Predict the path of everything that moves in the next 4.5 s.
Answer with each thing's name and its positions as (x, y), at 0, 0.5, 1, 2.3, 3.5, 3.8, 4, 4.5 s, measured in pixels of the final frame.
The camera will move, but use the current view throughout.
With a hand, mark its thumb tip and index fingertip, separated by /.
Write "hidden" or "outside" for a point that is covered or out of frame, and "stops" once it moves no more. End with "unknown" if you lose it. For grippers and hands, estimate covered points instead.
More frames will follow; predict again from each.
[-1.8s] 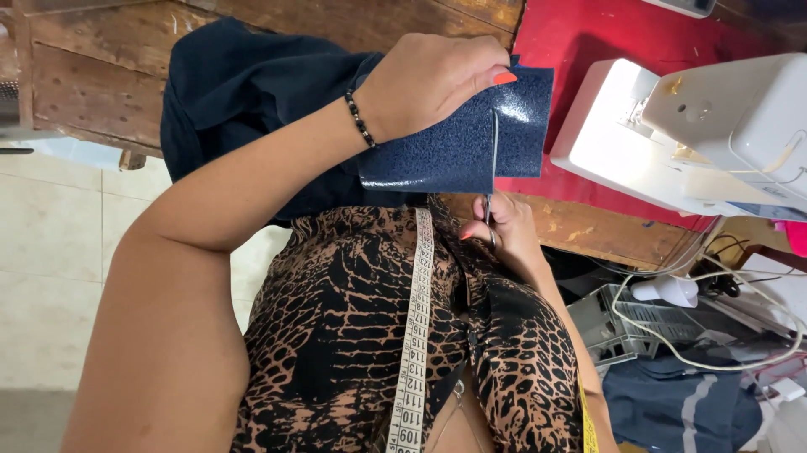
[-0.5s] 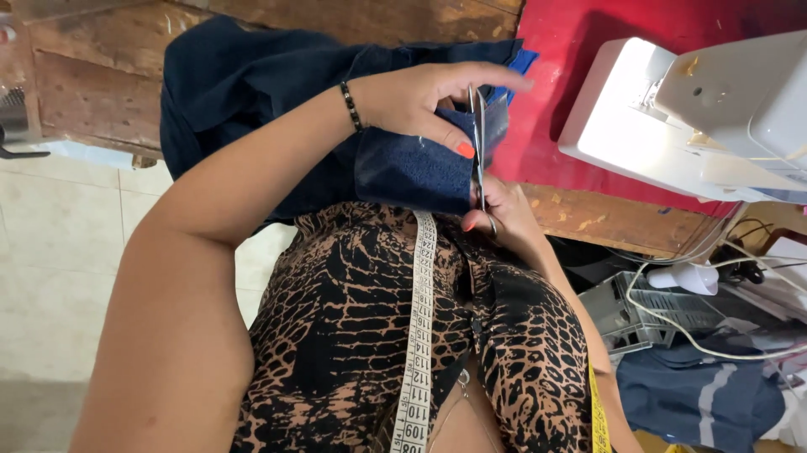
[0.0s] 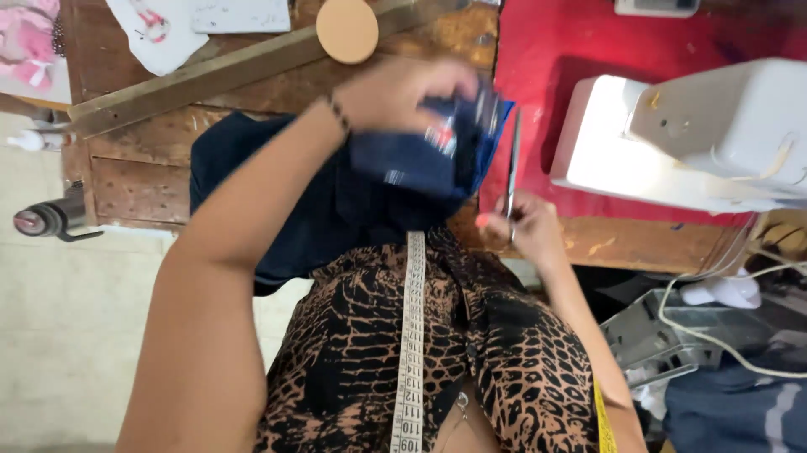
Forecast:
small silver scissors: (512, 179) (529, 144) (551, 101) (551, 101) hidden hidden hidden hidden
navy fabric patch strip: (487, 116) (523, 110) (480, 115) (450, 138) (483, 168) (484, 183) (495, 175) (501, 169)
navy work trousers: (347, 201) (347, 201) (347, 201) (347, 201) (373, 168) stops
left hand: (444, 120)/(471, 100) (474, 102)/(487, 93) (450, 104)/(456, 87) (429, 172)/(438, 155) (470, 196)/(468, 194) (480, 221)/(469, 199) (491, 214)/(479, 199) (473, 217)/(480, 209)
right hand: (478, 219)/(496, 225) (543, 133)/(533, 127) (488, 135)/(490, 120) (460, 175)/(459, 155) (494, 193)/(505, 173) (492, 209)/(499, 195) (498, 177)/(507, 179) (511, 164)/(517, 166)

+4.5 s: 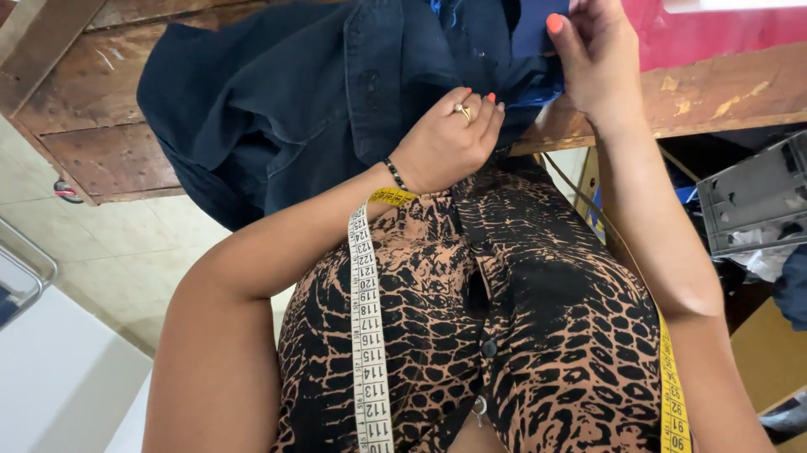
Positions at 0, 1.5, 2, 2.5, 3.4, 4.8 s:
navy fabric patch strip: (532, 28) (518, 36) (521, 35) (464, 37) (474, 47) (475, 47)
navy work trousers: (330, 88) (316, 100) stops
left hand: (492, 123)/(503, 106) (463, 97)/(466, 68) (455, 106)/(473, 66) (451, 95)/(458, 73) (457, 136)/(482, 67) (444, 130)/(486, 77)
right hand: (549, 16)/(562, 13) (536, 26)/(541, 28) (541, 25)/(539, 12) (479, 49)/(500, 45) (486, 130)/(488, 100) (543, 108)/(535, 100)

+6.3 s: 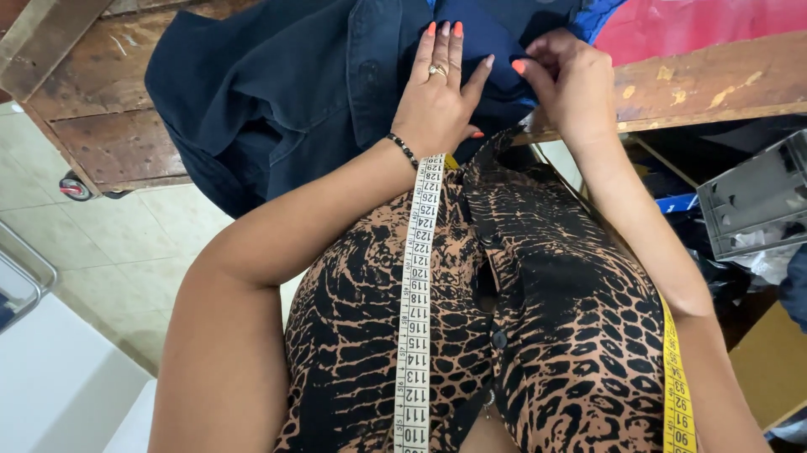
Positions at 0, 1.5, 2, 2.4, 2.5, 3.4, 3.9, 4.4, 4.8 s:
navy fabric patch strip: (492, 53) (467, 15) (473, 15) (508, 56) (508, 56) (471, 33) (471, 24) (469, 31) (472, 34)
navy work trousers: (334, 86) (387, 101) (387, 103) (353, 90) (343, 86) (343, 86) (343, 86) (338, 83) (330, 83)
right hand: (518, 64)/(530, 56) (484, 51)/(455, 29) (474, 53)/(446, 28) (556, 46)/(532, 36) (592, 47)/(578, 40) (489, 62)/(518, 25) (489, 46)/(502, 37) (494, 45)/(508, 42) (498, 48)/(509, 43)

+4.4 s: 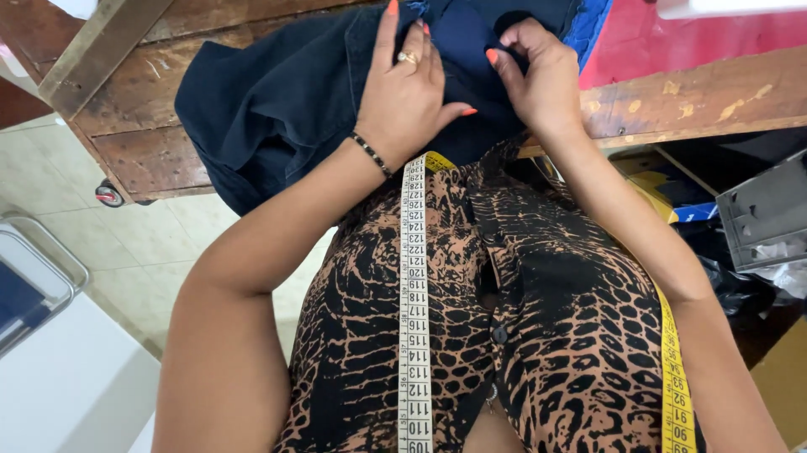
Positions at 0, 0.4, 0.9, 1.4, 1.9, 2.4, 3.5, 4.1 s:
navy fabric patch strip: (464, 35) (467, 39) (468, 40) (467, 46) (463, 44) (491, 59) (501, 40) (485, 34)
navy work trousers: (345, 91) (338, 91) (329, 89) (330, 89) (353, 94) (353, 94) (370, 80) (355, 88)
left hand: (478, 110)/(432, 36) (453, 108)/(413, 27) (430, 105)/(414, 12) (423, 92)/(420, 45) (455, 111)/(448, 41) (473, 139)/(487, 64) (475, 127)/(496, 60) (513, 95)/(486, 56)
right hand: (493, 53)/(507, 50) (497, 56)/(508, 50) (497, 58)/(510, 49) (491, 53)/(506, 52) (480, 60)/(498, 50) (494, 90)/(524, 63) (525, 74)/(540, 52) (541, 97)/(499, 82)

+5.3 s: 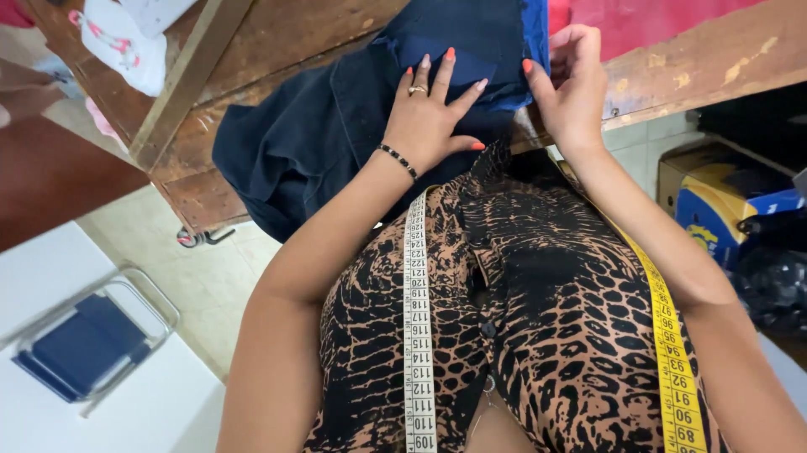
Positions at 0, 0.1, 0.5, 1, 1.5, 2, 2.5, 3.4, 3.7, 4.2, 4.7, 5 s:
navy fabric patch strip: (454, 65) (455, 68) (426, 54) (428, 57) (419, 61) (433, 67) (437, 63) (436, 67) (426, 57) (491, 50) (507, 39) hidden
navy work trousers: (359, 116) (359, 116) (359, 116) (340, 122) (331, 129) (345, 121) (345, 121) (345, 121) (345, 121) (389, 104) (404, 88) (375, 53)
left hand: (481, 145)/(484, 81) (475, 147)/(485, 82) (453, 132)/(440, 90) (414, 118)/(396, 51) (402, 88)/(392, 81) (445, 134)/(451, 69) (460, 140)/(481, 80) (449, 133)/(476, 84) (452, 135)/(473, 92) (336, 164)/(240, 126) (341, 127)/(319, 118) (284, 101)/(279, 99)
right hand: (529, 61)/(554, 49) (536, 60)/(550, 43) (464, 83)/(433, 57) (472, 84)/(418, 66) (462, 94)/(419, 88) (479, 104)/(453, 90) (512, 118)/(486, 93) (525, 79)/(490, 71) (474, 84)/(455, 77) (500, 79)/(488, 45) (511, 68)/(497, 28) (499, 64)/(491, 26)

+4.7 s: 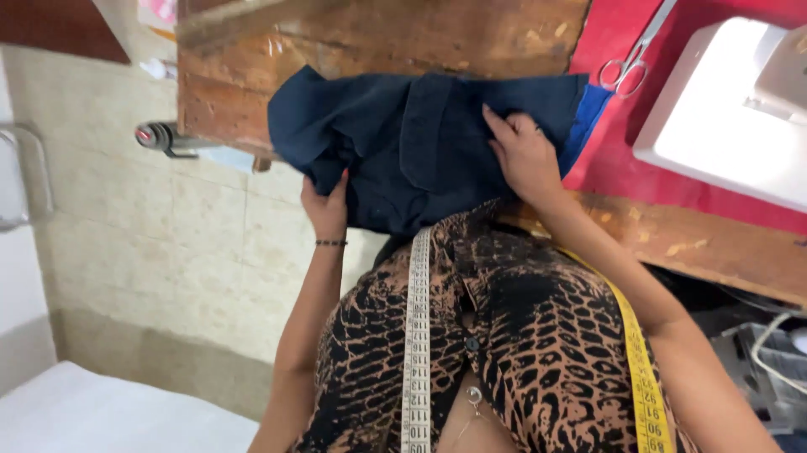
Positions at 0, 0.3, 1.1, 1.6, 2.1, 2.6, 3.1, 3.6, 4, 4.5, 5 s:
navy fabric patch strip: (492, 118) hidden hidden (463, 99) (458, 102) (458, 100) (456, 93) (442, 99) (442, 99) (443, 100) (452, 101)
navy work trousers: (410, 145) (402, 115) (349, 93) (332, 112) (326, 117) stops
left hand: (345, 171)/(327, 161) (329, 141)/(327, 139) (492, 147)/(482, 114) (454, 183)/(442, 115) (449, 165)/(452, 142) (456, 169)/(454, 163) (435, 157)/(448, 113) (442, 154)/(437, 125) (468, 152)/(456, 110) (443, 132)/(443, 105) (462, 148)/(449, 118)
right hand: (494, 140)/(485, 109) (485, 136)/(482, 107) (470, 122)/(476, 105) (469, 143)/(466, 101) (462, 140)/(460, 93) (466, 125)/(459, 81) (460, 128)/(451, 91) (455, 127)/(436, 95) (486, 135)/(464, 102) (481, 149)/(469, 132) (472, 117)/(472, 87)

